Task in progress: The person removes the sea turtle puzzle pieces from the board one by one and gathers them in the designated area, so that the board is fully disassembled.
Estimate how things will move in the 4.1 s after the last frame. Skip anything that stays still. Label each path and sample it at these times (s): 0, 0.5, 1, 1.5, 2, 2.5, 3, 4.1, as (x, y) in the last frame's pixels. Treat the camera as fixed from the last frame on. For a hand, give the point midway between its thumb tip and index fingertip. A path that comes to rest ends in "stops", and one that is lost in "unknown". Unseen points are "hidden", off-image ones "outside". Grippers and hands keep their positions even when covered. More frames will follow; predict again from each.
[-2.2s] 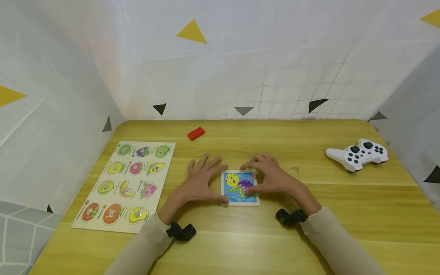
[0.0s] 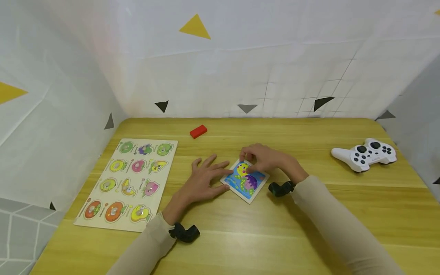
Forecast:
yellow and blue corner puzzle piece: (243, 167) (243, 167) (243, 167) (242, 166) (242, 165) (242, 163) (246, 152) (248, 149)
blue and purple corner puzzle piece: (259, 177) (259, 177) (259, 177) (259, 177) (259, 177) (258, 175) (255, 172) (252, 170)
right hand: (248, 167) (248, 167) (248, 166) (247, 166) (246, 165) (246, 160) (250, 149) (252, 149)

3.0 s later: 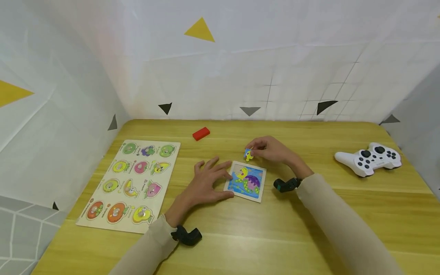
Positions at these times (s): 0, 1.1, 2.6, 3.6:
yellow and blue corner puzzle piece: (248, 154) (251, 152) (241, 135) hidden
right hand: (253, 151) (254, 152) (245, 133) unknown

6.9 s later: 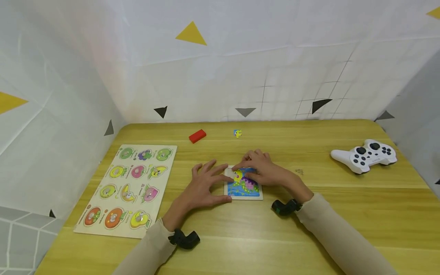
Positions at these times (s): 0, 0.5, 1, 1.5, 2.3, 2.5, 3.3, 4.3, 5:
blue and yellow edge puzzle piece: (242, 172) (242, 172) (242, 172) (242, 171) (242, 172) (241, 169) (247, 158) (259, 141) (260, 139)
right hand: (244, 173) (243, 174) (244, 171) (245, 170) (247, 170) (247, 168) (255, 157) (266, 138) (263, 140)

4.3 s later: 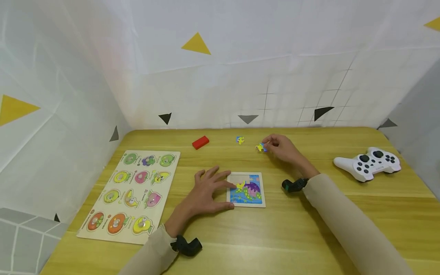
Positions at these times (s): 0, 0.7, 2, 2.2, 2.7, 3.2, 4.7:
blue and yellow edge puzzle piece: (262, 147) (262, 145) (256, 139) stops
right hand: (268, 145) (265, 146) (261, 139) (261, 139) (261, 139) (264, 136) (268, 160)

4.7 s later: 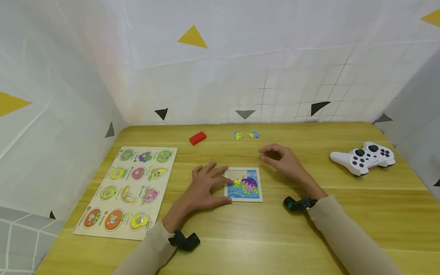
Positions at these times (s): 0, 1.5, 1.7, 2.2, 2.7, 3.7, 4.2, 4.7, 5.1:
right hand: (265, 156) (254, 181) (254, 182) (254, 181) (254, 176) (254, 176) (254, 175) (254, 174) (256, 171)

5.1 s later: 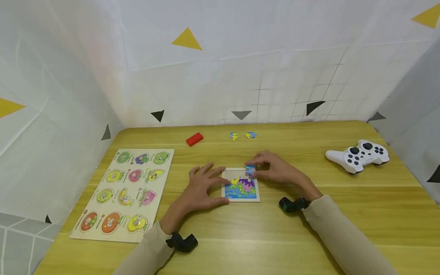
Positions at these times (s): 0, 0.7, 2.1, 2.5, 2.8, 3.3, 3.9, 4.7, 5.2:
blue and purple corner puzzle piece: (250, 170) (258, 159) (269, 140) (268, 137) (267, 136) (265, 134) (265, 133) (266, 133) hidden
right hand: (253, 171) (262, 159) (273, 140) (272, 137) (271, 135) (269, 132) (269, 133) (271, 129) (264, 137)

